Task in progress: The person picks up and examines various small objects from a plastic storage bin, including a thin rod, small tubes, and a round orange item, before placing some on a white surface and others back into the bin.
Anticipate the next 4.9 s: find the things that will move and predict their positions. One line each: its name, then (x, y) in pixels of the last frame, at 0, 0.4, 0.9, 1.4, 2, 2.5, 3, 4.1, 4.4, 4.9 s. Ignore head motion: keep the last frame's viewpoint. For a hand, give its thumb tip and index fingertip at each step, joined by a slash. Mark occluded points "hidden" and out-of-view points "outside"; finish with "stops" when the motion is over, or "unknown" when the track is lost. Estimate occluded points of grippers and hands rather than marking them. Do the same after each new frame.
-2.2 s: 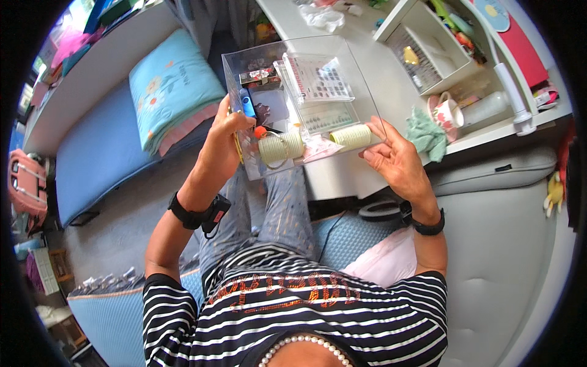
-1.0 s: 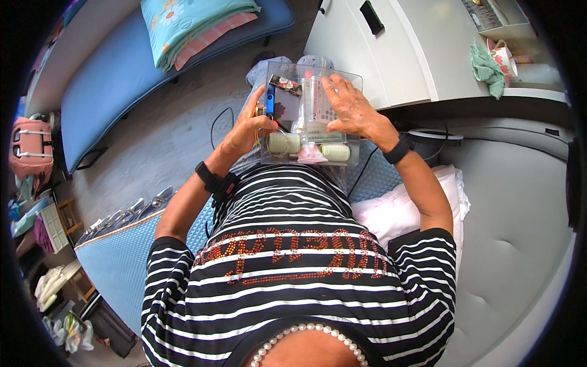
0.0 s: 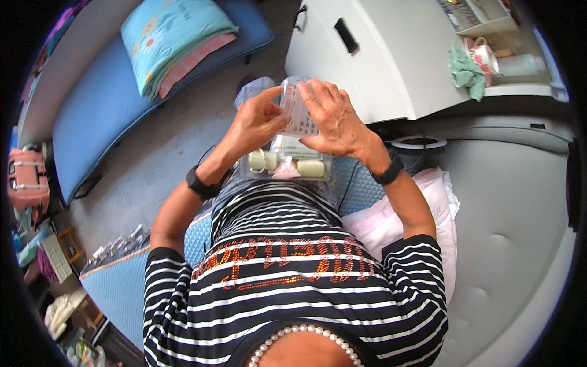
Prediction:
small clear case with pink label: (299, 108) (406, 47) (418, 41) (420, 44) (420, 44) hidden hidden hidden hidden hidden
large flat clear case with green card: (295, 145) (295, 145) (295, 145) (302, 125) (295, 113) (403, 48) (423, 44) stops
left hand: (289, 117)/(284, 90) (386, 57)/(388, 33) (376, 47)/(392, 13) (290, 126)/(290, 123) (281, 121)/(281, 121) (385, 67)/(371, 33) (394, 46)/(390, 36) (265, 164)/(265, 150) (264, 133)/(271, 127) (248, 126)/(260, 120)
right hand: (309, 135)/(306, 83) (397, 75)/(416, 33) (421, 59)/(441, 36) (313, 139)/(308, 126) (325, 131)/(334, 103) (440, 79)/(438, 65) (458, 72)/(455, 66) (308, 159)/(305, 155) (302, 155)/(299, 147) (259, 147)/(260, 142)

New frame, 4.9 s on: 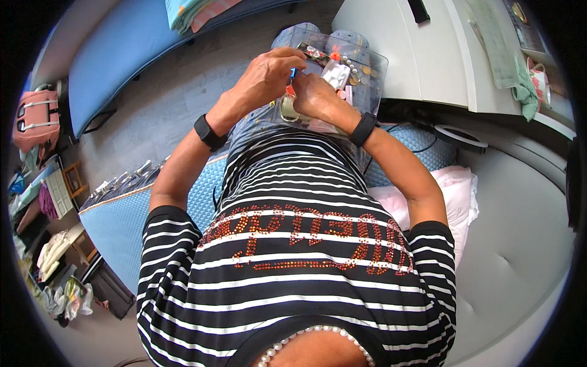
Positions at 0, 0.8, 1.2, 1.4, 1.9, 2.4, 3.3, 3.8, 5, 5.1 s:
silver bangle: (290, 108) (337, 75) (348, 77) (346, 76) (346, 73) (355, 76) (363, 65) outside outside outside
left hand: (288, 70)/(303, 66) (316, 74)/(324, 70) (326, 74)/(335, 69) (325, 69)/(336, 63) (318, 62)/(331, 64) (334, 81)/(342, 74) (339, 73)/(346, 59) outside (467, 43)/(471, 41) (464, 40)/(470, 38)
right hand: (294, 95)/(296, 91) (357, 77)/(356, 75) (371, 77)/(366, 65) (368, 81)/(359, 72) (367, 81)/(356, 91) (385, 73)/(369, 87) (391, 69)/(375, 76) (419, 30)/(427, 5) (489, 95)/(492, 76) (487, 91)/(491, 71)

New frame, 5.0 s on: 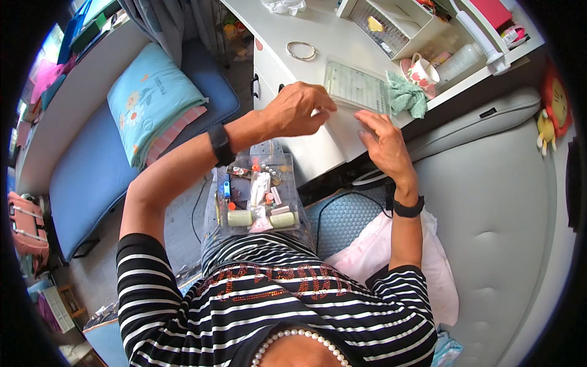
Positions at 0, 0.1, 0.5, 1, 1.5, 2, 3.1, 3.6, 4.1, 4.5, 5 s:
large flat clear case with green card: (358, 89) (358, 89) (362, 74) (348, 72) stops
light green hair roller: (239, 217) (239, 217) (239, 217) (239, 217) (236, 220) (252, 195) (265, 185) (275, 167) (343, 100) (347, 76) (364, 58)
left hand: (326, 113)/(331, 107) (325, 110)/(331, 104) (321, 94)/(334, 82) (221, 195)/(225, 182) (222, 208)/(215, 181) (225, 204)/(219, 178) (168, 192)/(155, 172) (275, 186)/(273, 158) (294, 161)/(303, 128) (330, 128)/(334, 103) (332, 127)/(333, 107)
right hand: (365, 137)/(361, 120) (363, 134)/(359, 116) (365, 113)/(362, 97) (279, 196)/(275, 190) (248, 228)/(242, 210) (262, 210)/(255, 193) (275, 190)/(273, 172) (279, 180)/(285, 142) (348, 108)/(355, 83) (350, 77)/(354, 59) (362, 57)/(372, 40)

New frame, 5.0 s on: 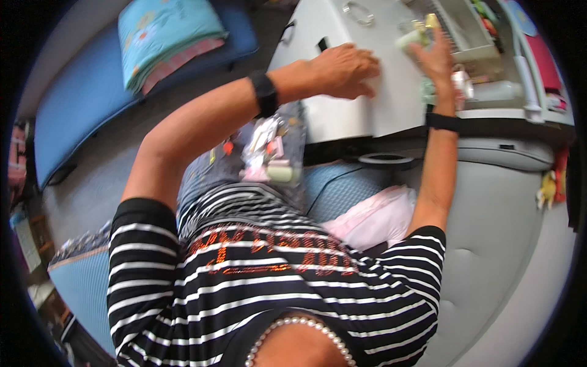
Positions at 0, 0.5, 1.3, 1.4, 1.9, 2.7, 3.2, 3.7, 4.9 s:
light green hair roller: (281, 172) (281, 172) (281, 172) (281, 172) (281, 172) (271, 174) (277, 161) (378, 51) (394, 38)
small pink zip bag: (255, 172) (255, 172) (288, 118) (330, 91) (403, 72) stops
left hand: (366, 90)/(372, 71) (247, 152)/(253, 143) (264, 136)/(271, 118) (264, 134)/(273, 116) (270, 165)/(274, 156) (256, 178)/(260, 171) (263, 181)/(277, 158) (337, 99)/(368, 71) (233, 171)/(235, 168)
right hand: (411, 38)/(425, 27) (291, 161)/(285, 153) (304, 114)/(300, 110) (345, 96)/(345, 83) (420, 84)/(426, 74) (273, 173)/(268, 164) (282, 166)/(276, 153) (380, 55)/(391, 51) (277, 157)/(273, 151)

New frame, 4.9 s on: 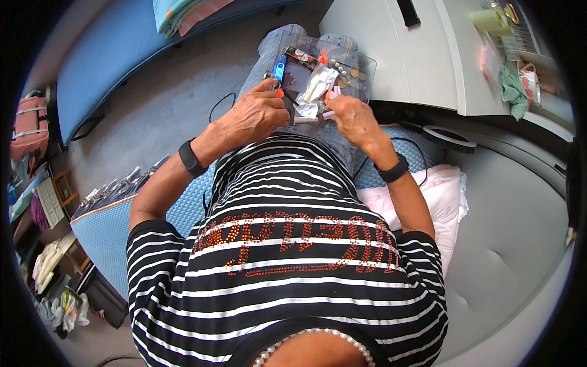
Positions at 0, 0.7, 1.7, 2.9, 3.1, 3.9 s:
bunch of pink lipstick tubes: (331, 103) (306, 111) (323, 90) (486, 69) (486, 57) (496, 60)
left hand: (283, 120)/(285, 118) (284, 120)/(290, 113) (311, 96)/(312, 89) (477, 71)/(475, 59) (475, 58)/(474, 46) (382, 71)/(398, 60)
right hand: (335, 111)/(331, 104) (313, 116)/(309, 106) (331, 83)/(335, 79) (476, 74)/(496, 63) (481, 68)/(497, 57) (375, 113)/(374, 101)

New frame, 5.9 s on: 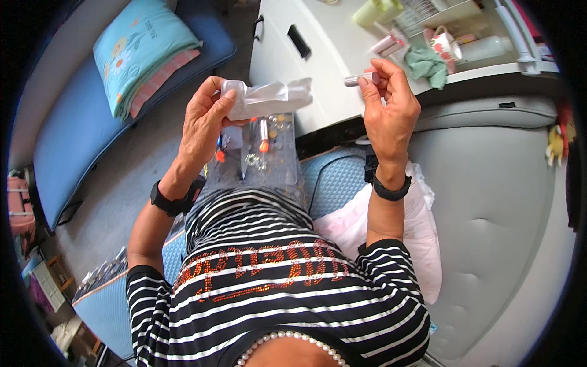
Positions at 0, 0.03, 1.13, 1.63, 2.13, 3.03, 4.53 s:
metallic pink lipstick tube: (361, 80) (370, 76) (403, 57) stops
white plastic swab packet: (268, 98) (274, 96) (327, 92) (324, 70) (283, 43) outside hidden
black floral lipstick box: hidden hidden hidden hidden hidden (224, 115) (235, 110)
left hand: (234, 91)/(239, 92) (234, 84)/(241, 86) (288, 89)/(292, 89) (285, 103)/(290, 77) (278, 79)/(278, 77) (261, 35)/(264, 26) (222, 132)/(228, 108)
right hand: (359, 79)/(367, 64) (367, 74)/(377, 60) (338, 91)/(337, 68) (319, 80)/(362, 40) (301, 90)/(312, 60) outside (245, 116)/(251, 112)

